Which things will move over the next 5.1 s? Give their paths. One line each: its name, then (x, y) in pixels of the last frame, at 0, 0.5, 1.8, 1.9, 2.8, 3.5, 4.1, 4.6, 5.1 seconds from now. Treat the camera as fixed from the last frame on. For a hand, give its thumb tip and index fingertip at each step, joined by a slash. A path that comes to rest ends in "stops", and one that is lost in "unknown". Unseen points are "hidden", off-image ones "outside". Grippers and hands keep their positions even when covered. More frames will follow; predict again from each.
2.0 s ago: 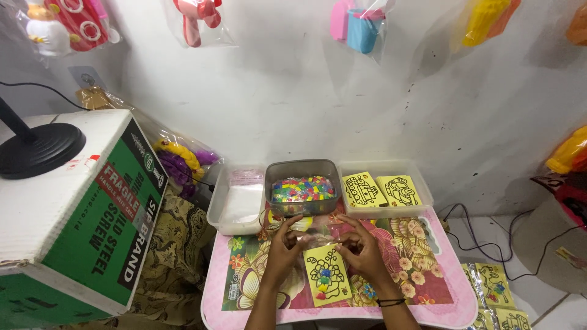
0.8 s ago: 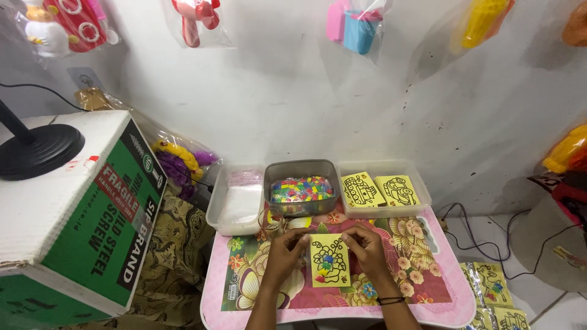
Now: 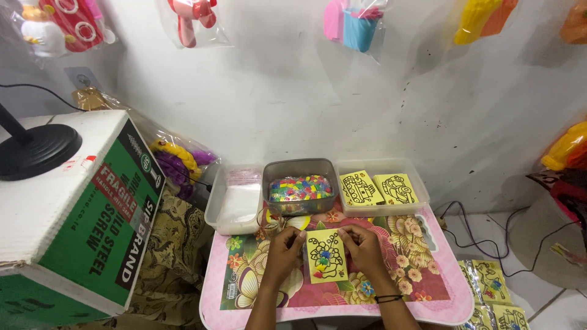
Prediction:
bagged yellow flower picture card: (327, 256) (325, 256) (329, 253) (341, 254) (479, 303) (472, 315) (469, 318) (475, 326) (475, 326)
left hand: (304, 233)/(303, 243) (304, 233)/(303, 242) (299, 233)/(301, 242) (296, 232)/(300, 243) (292, 230)/(296, 238) (293, 231)/(298, 238) (290, 232)/(295, 240) (295, 231)/(299, 239) (297, 232)/(300, 241)
right hand: (341, 232)/(337, 235) (339, 233)/(337, 225) (341, 238)/(339, 232) (354, 240)/(353, 234) (494, 295)/(497, 291) (480, 307)/(484, 304) (478, 307)/(482, 302) (518, 258)/(520, 266) (318, 228)/(317, 224)

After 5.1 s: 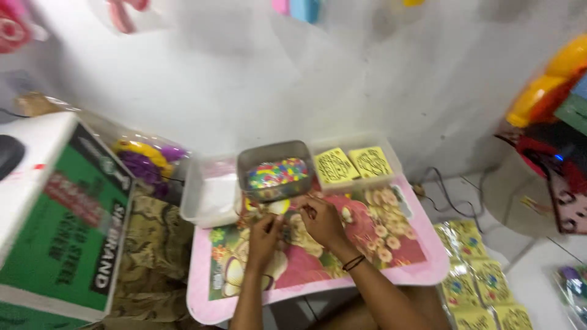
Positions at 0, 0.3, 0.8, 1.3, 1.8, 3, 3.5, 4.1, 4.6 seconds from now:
clear plastic bag: hidden hidden hidden (212, 194) (218, 191) (315, 213) (310, 225) (310, 225) (307, 235)
left hand: (282, 217)/(286, 226) (282, 221)/(285, 228) (205, 176)/(203, 178) (222, 208)/(210, 206) (223, 207)/(216, 205) (301, 252)/(305, 235) (298, 221)/(291, 205) (300, 227)/(299, 227) (296, 227)/(296, 228)
right hand: (299, 211)/(299, 207) (303, 210)/(303, 209) (305, 210)/(303, 208) (308, 210)/(306, 206) (309, 209)/(307, 206) (321, 213)/(335, 188) (324, 218)/(328, 193) (320, 226)/(319, 202) (353, 183)/(350, 188)

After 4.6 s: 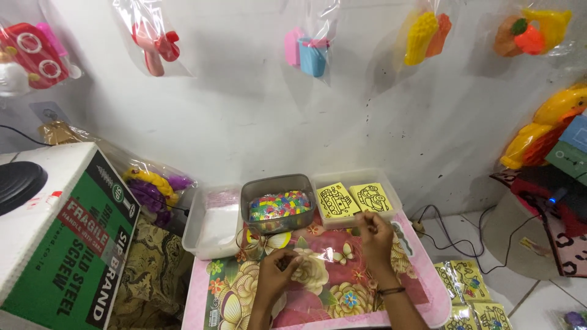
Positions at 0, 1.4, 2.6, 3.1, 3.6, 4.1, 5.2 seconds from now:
yellow tank picture card: (337, 201) (363, 198) (340, 240) (334, 243) (333, 248) stops
clear plastic bag: (312, 268) (312, 268) (309, 276) (308, 281) (307, 285) (307, 287) (305, 290)
right hand: (359, 216)/(355, 221) (375, 200)/(377, 194) (352, 231)/(352, 225) (346, 234)/(345, 230) (342, 237)/(341, 230) (342, 237)/(345, 225) (342, 241)/(345, 226)

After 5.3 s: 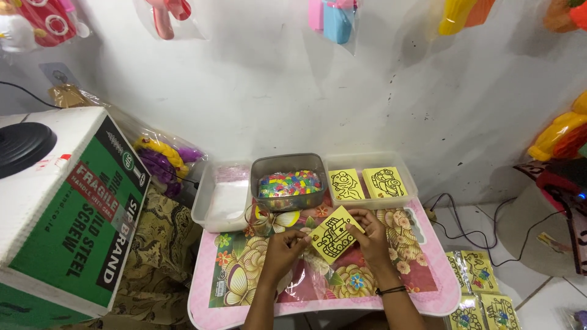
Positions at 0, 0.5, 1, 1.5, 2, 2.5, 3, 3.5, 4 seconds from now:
yellow tank picture card: (336, 236) (332, 239) (327, 247) (331, 241) (329, 230) (327, 232) (324, 235) (318, 239) (314, 241)
clear plastic bag: (307, 270) (309, 270) (313, 266) (318, 253) (320, 235) (325, 234) stops
left hand: (310, 239)/(310, 241) (311, 239)/(311, 242) (312, 241)/(311, 241) (282, 222)/(304, 239) (286, 227)/(301, 231) (303, 233)/(305, 234) stops
right hand: (347, 225)/(348, 213) (345, 226)/(342, 217) (333, 238)/(334, 222) (346, 228)/(346, 213) (354, 222)/(355, 209) (351, 223)/(353, 206) (346, 229)/(354, 208) (344, 233)/(347, 209) (340, 236)/(343, 208)

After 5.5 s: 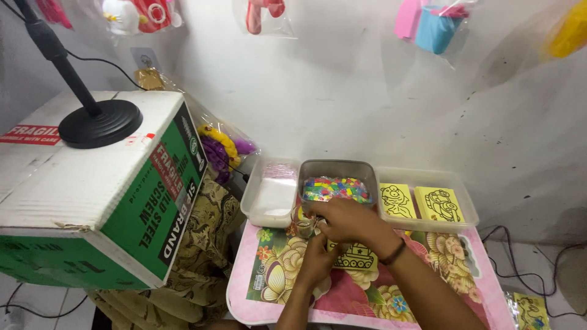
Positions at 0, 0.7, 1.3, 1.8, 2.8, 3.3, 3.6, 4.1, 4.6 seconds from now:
yellow tank picture card: (353, 256) (354, 253) (352, 252) (350, 250) (350, 248) stops
clear plastic bag: (360, 257) (360, 254) (364, 254) (364, 250) (364, 247) (363, 246) stops
thin wooden stick: hidden (308, 224) (320, 213) (457, 247) (391, 245) hidden hidden hidden hidden
right hand: (320, 223)/(308, 214) (317, 226)/(315, 224) (326, 215)/(326, 211) (452, 246)/(452, 244) (405, 247)/(403, 242) (381, 257)/(378, 250) (373, 255)/(372, 238) (369, 259)/(365, 247) (403, 201)/(401, 201)

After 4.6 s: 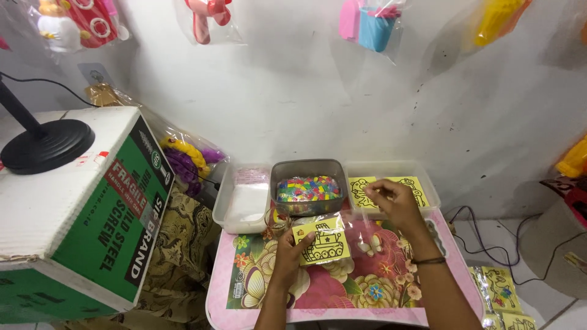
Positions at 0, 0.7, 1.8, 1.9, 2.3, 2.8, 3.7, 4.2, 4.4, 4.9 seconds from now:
small packet of colored sand: hidden (294, 184) (396, 211) (381, 217) (373, 230) (374, 234) (357, 232) (337, 237) (335, 238) (337, 248)
right hand: (368, 193)/(367, 193) (301, 191)/(295, 185) (391, 209)/(390, 203) (394, 220)/(392, 216) (391, 233)/(387, 228) (392, 232)/(388, 228) (377, 228)/(374, 226) (363, 235)/(363, 230) (357, 231)/(361, 229) (347, 242)/(342, 213)

